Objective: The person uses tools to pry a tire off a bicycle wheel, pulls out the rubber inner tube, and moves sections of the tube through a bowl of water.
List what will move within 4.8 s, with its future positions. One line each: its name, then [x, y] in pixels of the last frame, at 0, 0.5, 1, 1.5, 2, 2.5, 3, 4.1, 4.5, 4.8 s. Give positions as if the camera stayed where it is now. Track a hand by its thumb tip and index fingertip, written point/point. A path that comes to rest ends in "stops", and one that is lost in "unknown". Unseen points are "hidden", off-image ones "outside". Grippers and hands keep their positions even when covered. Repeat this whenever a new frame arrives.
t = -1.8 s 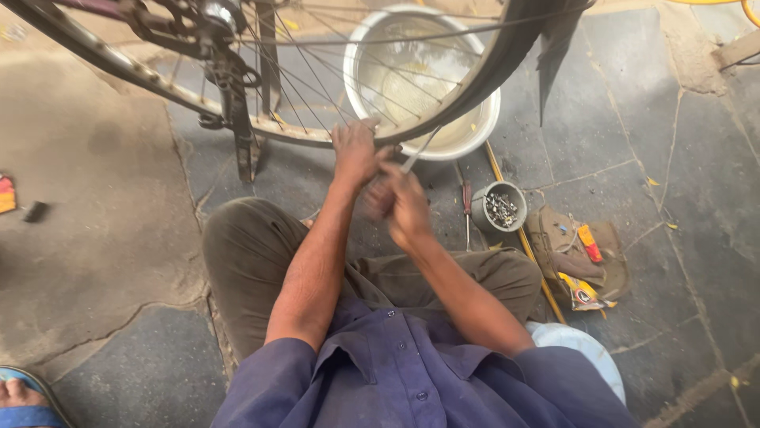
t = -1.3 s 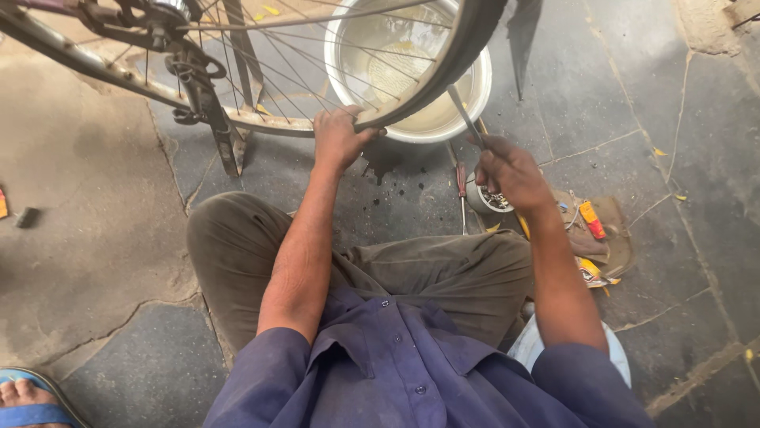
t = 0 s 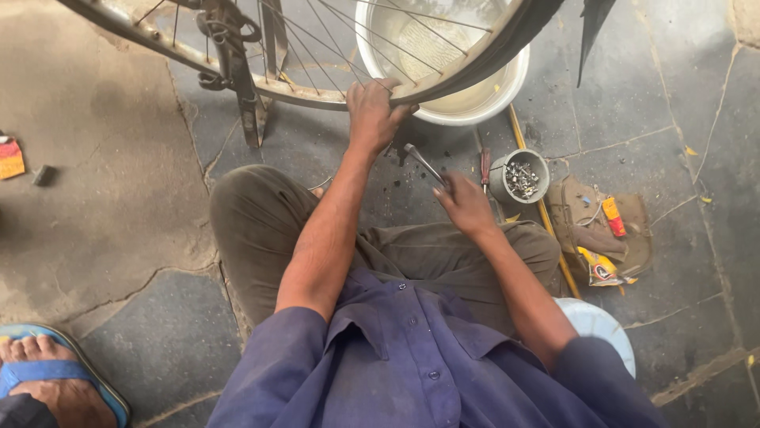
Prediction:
flat metal pry tool with brown handle: [439, 178] [491, 130] [370, 100] [415, 210] [419, 176] [487, 132] [517, 114] [484, 162] [454, 132] [393, 140]
bicycle rear wheel with tire: [297, 30] [293, 46] [287, 30] [303, 48] [324, 51] outside outside [273, 20] [278, 37] [320, 47]
left hand: [415, 106]/[398, 80] [431, 107]/[416, 91] [404, 110]/[391, 81] [397, 112]/[385, 84] [454, 95]/[453, 43] [412, 111]/[395, 68] [402, 110]/[386, 83] [409, 111]/[401, 79] [418, 102]/[404, 86] [431, 109]/[413, 73]
right hand: [435, 187]/[441, 170] [496, 128]/[482, 121] [383, 90]/[369, 86] [403, 213]/[401, 207] [414, 190]/[413, 184] [503, 151]/[484, 134] [523, 114]/[504, 112] [480, 167]/[476, 162] [458, 141]/[451, 139] [401, 133]/[381, 132]

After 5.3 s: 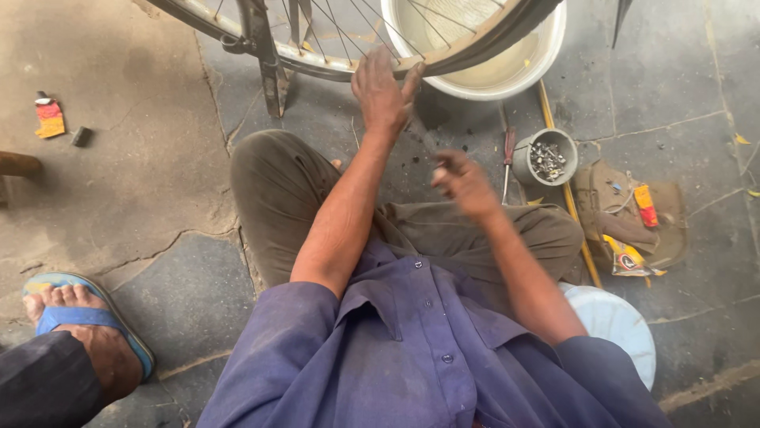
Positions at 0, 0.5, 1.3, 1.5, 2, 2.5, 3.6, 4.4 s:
flat metal pry tool with brown handle: [439, 162] [483, 106] [474, 121] [418, 130] [403, 101] [416, 161] [487, 99] [429, 131]
bicycle rear wheel with tire: [338, 24] [351, 27] [352, 20] [348, 27] [349, 16] [368, 24] [353, 21] [349, 19]
left hand: [422, 68]/[384, 44] [421, 78]/[417, 61] [448, 77]/[430, 61] [442, 88]/[429, 58] [385, 73]/[393, 78] [369, 56]/[376, 55] [436, 76]/[426, 54] [388, 69]/[374, 72]
right hand: [436, 172]/[432, 158] [484, 106]/[476, 96] [463, 119]/[462, 107] [420, 120]/[415, 124] [410, 86]/[398, 91] [406, 172]/[402, 171] [485, 104]/[482, 97] [422, 134]/[411, 135]

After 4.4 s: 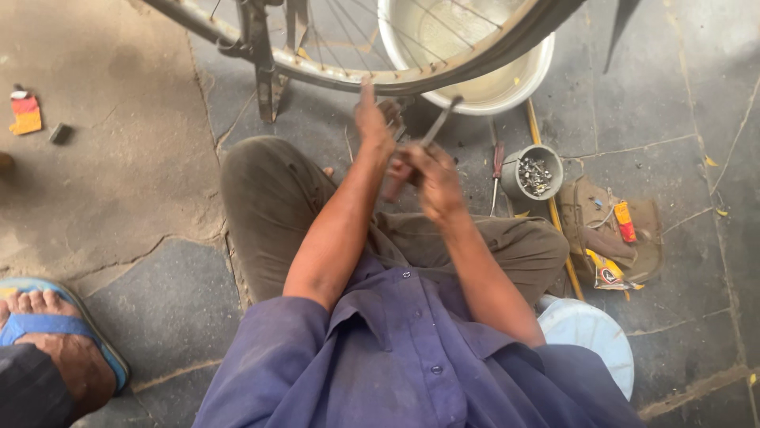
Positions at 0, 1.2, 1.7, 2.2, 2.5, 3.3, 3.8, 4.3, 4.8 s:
flat metal pry tool with brown handle: [423, 145] [463, 111] [385, 64] [381, 47] [380, 76] [465, 151] [462, 154] [495, 106] [438, 128]
bicycle rear wheel with tire: [344, 26] [347, 27] [341, 27] [339, 37] [335, 43] [323, 22] outside outside outside
left hand: [382, 79]/[367, 80] [432, 92]/[425, 64] [409, 99]/[391, 80] [383, 87]/[396, 82] [375, 87]/[389, 78] [423, 91]/[404, 97] [453, 95]/[436, 75] [436, 86]/[422, 71] [450, 96]/[432, 73]
right hand: [416, 147]/[404, 148] [456, 105]/[451, 119] [428, 47]/[407, 45] [428, 35]/[406, 40] [420, 52]/[400, 51] [452, 149]/[452, 160] [457, 156]/[447, 158] [481, 105]/[495, 108] [440, 127]/[443, 137]

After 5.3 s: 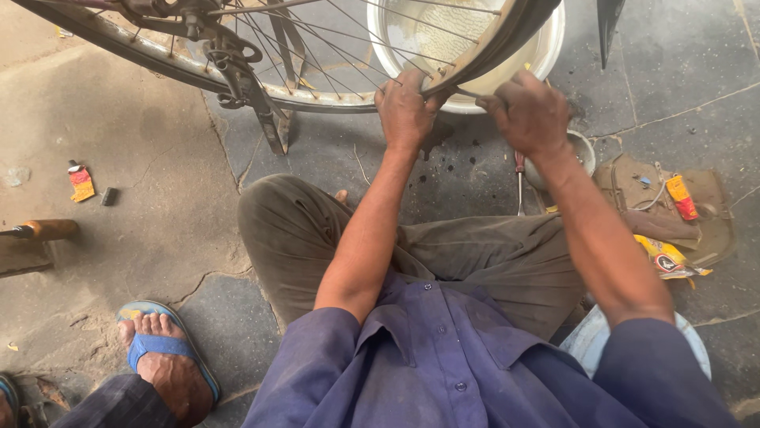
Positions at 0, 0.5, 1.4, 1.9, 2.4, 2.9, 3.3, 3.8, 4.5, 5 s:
flat metal pry tool with brown handle: [494, 101] [488, 87] [438, 134] [383, 153] [419, 186] [419, 210] stops
bicycle rear wheel with tire: [291, 33] [267, 40] [314, 46] [302, 36] [349, 60] [343, 66] [363, 27] [364, 10] outside outside
left hand: [453, 89]/[428, 82] [453, 81]/[428, 83] [445, 106]/[425, 86] [425, 111]/[399, 71] [434, 124]/[411, 79] [388, 126]/[364, 90] [428, 121]/[419, 86] [394, 123]/[388, 107] [389, 103]/[388, 100] [403, 108]/[395, 93]
right hand: [478, 98]/[501, 102] [471, 95]/[494, 96] [442, 113]/[441, 137] [397, 132]/[386, 136] [423, 183]/[425, 178] [419, 192]/[421, 183] [422, 189]/[423, 180] [425, 148]/[436, 131] [413, 91]/[423, 79] [410, 103]/[415, 94]

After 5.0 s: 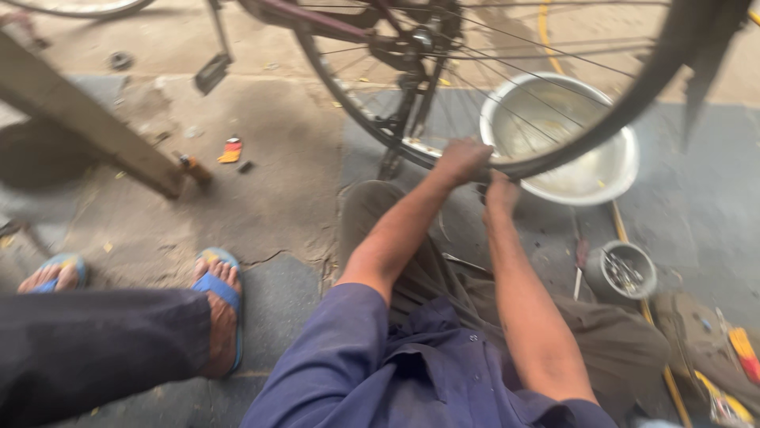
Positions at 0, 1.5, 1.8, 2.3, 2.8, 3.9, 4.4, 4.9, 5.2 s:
bicycle rear wheel with tire: [475, 59] [456, 51] [451, 56] [450, 62] [429, 83] [451, 55] [447, 53] [460, 56] [470, 60]
black rubber inner tube: hidden [538, 149] [570, 107] [552, 113] [511, 122] [531, 89] [493, 99] [557, 83] [533, 92]
left hand: [486, 171]/[482, 158] [522, 147]/[517, 149] [524, 153]/[523, 136] [530, 167]/[528, 141] [500, 139]/[500, 133] [531, 154]/[528, 154] [479, 195]/[478, 150] [524, 151]/[532, 131] [545, 142]/[551, 139]
right hand: [493, 169]/[499, 166] [499, 230]/[497, 228] [497, 228]/[497, 227] [484, 234]/[486, 233] [480, 242]/[483, 239] [465, 247]/[468, 243] [469, 239]/[471, 236] [465, 248]/[469, 244] [466, 245]/[470, 242]

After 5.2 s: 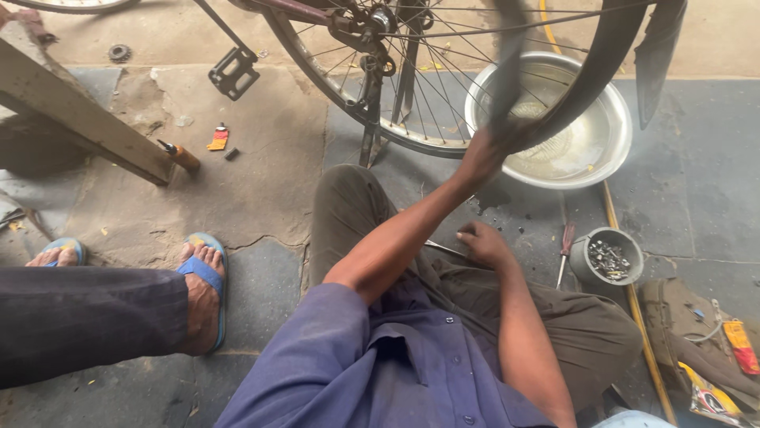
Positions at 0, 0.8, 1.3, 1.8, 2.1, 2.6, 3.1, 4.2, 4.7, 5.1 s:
bicycle rear wheel with tire: [433, 45] [438, 69] [413, 40] [413, 61] [416, 112] [435, 126] [445, 92] [428, 127] [441, 135] [468, 134]
black rubber inner tube: [506, 74] [462, 124] [531, 74] [481, 112] [333, 164] [453, 174] [453, 174] [384, 287] [415, 278] [422, 261]
left hand: [523, 125]/[532, 122] [445, 182]/[450, 146] [497, 148]/[497, 132] [468, 167]/[477, 163] [313, 196]/[319, 204] [444, 138]/[431, 139] [473, 178]/[478, 175] [431, 289]/[422, 287] [422, 143]/[414, 141] [439, 133]/[434, 125]
right hand: [458, 234]/[462, 231] [461, 235]/[466, 230] [460, 234]/[464, 229] [460, 235]/[464, 231] [463, 237]/[470, 230] [466, 240]/[467, 235] [465, 236]/[466, 230] [453, 178]/[443, 189] [513, 178]/[500, 187] [523, 201]/[517, 214]

